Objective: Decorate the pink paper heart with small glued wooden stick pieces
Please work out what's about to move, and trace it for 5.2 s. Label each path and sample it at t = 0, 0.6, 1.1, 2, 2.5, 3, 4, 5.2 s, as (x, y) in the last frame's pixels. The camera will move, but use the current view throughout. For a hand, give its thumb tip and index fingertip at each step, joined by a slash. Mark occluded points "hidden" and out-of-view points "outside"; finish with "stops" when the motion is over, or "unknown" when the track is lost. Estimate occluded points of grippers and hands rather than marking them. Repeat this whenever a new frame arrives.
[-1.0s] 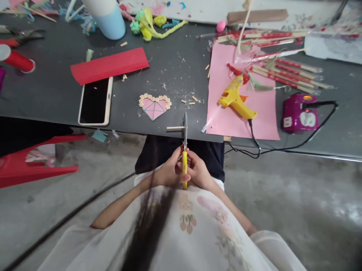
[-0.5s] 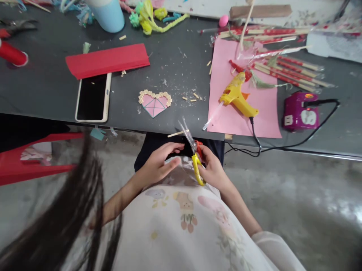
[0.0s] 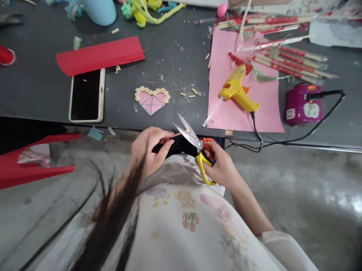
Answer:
scissors with yellow and red handles: (200, 148) (199, 149) (198, 148) (194, 149) (188, 150) (185, 148) (185, 155) (188, 154)
thin wooden stick: (174, 135) (183, 135) (182, 134) (180, 134) (177, 132) (178, 128) (180, 135) (181, 133)
left hand: (172, 140)/(173, 138) (180, 139)/(184, 139) (180, 137)/(181, 141) (180, 137)/(181, 140) (178, 135)/(177, 140) (178, 131)/(172, 137) (179, 137)/(174, 141) (179, 136)/(175, 140)
right hand: (198, 162)/(204, 155) (194, 165)/(198, 147) (193, 163)/(197, 148) (192, 164)/(194, 153) (187, 164)/(187, 159) (181, 165)/(181, 161) (183, 170)/(185, 165) (184, 169)/(190, 167)

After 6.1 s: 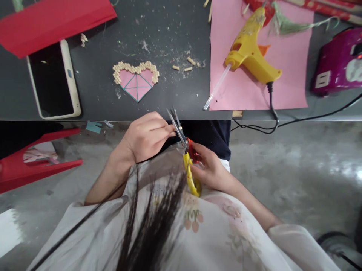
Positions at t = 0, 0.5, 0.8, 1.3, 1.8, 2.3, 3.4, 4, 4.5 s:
left hand: (176, 132)/(175, 137) (178, 129)/(176, 134) (176, 129)/(177, 125) (173, 134)/(178, 135) (171, 133)/(176, 135) (171, 132)/(177, 136) (172, 136)/(174, 141) (171, 137)/(178, 142) (173, 137)/(175, 145)

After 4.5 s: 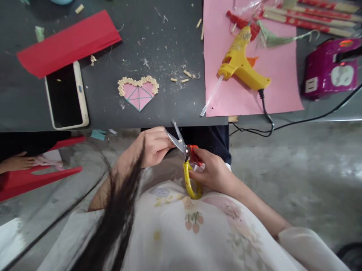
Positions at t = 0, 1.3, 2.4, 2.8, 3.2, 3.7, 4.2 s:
scissors with yellow and red handles: (187, 152) (187, 153) (189, 147) (188, 147) (189, 146) (189, 135) (188, 141)
thin wooden stick: hidden (177, 145) (178, 135) (179, 136) (181, 137) hidden hidden
left hand: (173, 142)/(175, 150) (173, 145)/(177, 152) (179, 143)/(181, 141) (177, 142)/(181, 143) (177, 141)/(180, 144) (174, 127)/(177, 129) (174, 132)/(178, 135)
right hand: (188, 169)/(191, 161) (187, 168)/(187, 151) (188, 162)/(191, 151) (188, 163)/(190, 152) (187, 163)/(192, 151) (187, 156)/(194, 149) (185, 160)/(197, 155)

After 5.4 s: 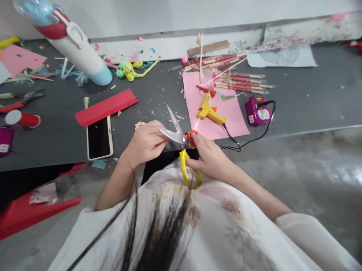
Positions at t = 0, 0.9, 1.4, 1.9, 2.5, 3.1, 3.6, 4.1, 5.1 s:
scissors with yellow and red handles: (184, 142) (180, 134) (180, 134) (180, 135) (181, 137) (181, 137) (181, 125) (179, 132) (178, 133)
left hand: (169, 137)/(173, 139) (163, 129)/(172, 131) (165, 129)/(170, 133) (164, 129)/(171, 132) (168, 131)/(173, 136) (166, 132)/(169, 137) (169, 117)/(170, 124) (165, 125)/(166, 129) (161, 126)/(167, 133)
right hand: (183, 158)/(188, 147) (178, 149)/(185, 136) (178, 148)/(184, 139) (178, 148)/(184, 138) (176, 152)/(185, 136) (179, 150)/(186, 140) (176, 140)/(187, 137) (171, 152)/(182, 140) (175, 154)/(185, 141)

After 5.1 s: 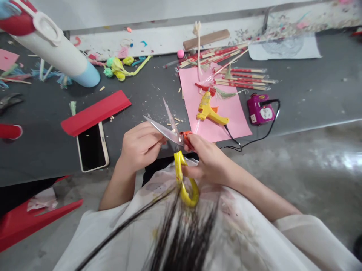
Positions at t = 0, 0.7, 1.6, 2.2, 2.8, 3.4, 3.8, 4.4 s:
scissors with yellow and red handles: (179, 142) (179, 141) (179, 140) (180, 138) stops
left hand: (160, 137)/(167, 144) (160, 137)/(167, 146) (160, 136)/(166, 145) (163, 137)/(165, 147) (161, 134)/(162, 142) (166, 132)/(170, 133) (165, 133)/(172, 136) (165, 134)/(171, 138)
right hand: (178, 167)/(187, 152) (178, 166)/(185, 149) (178, 162)/(189, 150) (177, 160)/(185, 143) (178, 157)/(190, 145) (178, 155)/(187, 143) (176, 158)/(186, 142) (178, 156)/(188, 146)

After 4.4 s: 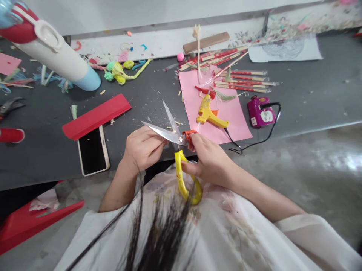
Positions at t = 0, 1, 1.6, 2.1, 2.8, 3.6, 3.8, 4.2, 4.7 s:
left hand: (164, 139)/(170, 143) (165, 139)/(169, 149) (167, 140)/(169, 145) (169, 137)/(172, 131) (166, 134)/(173, 137) (166, 136)/(167, 133) (167, 135)/(168, 133) (167, 135)/(168, 135) (169, 136)/(173, 138)

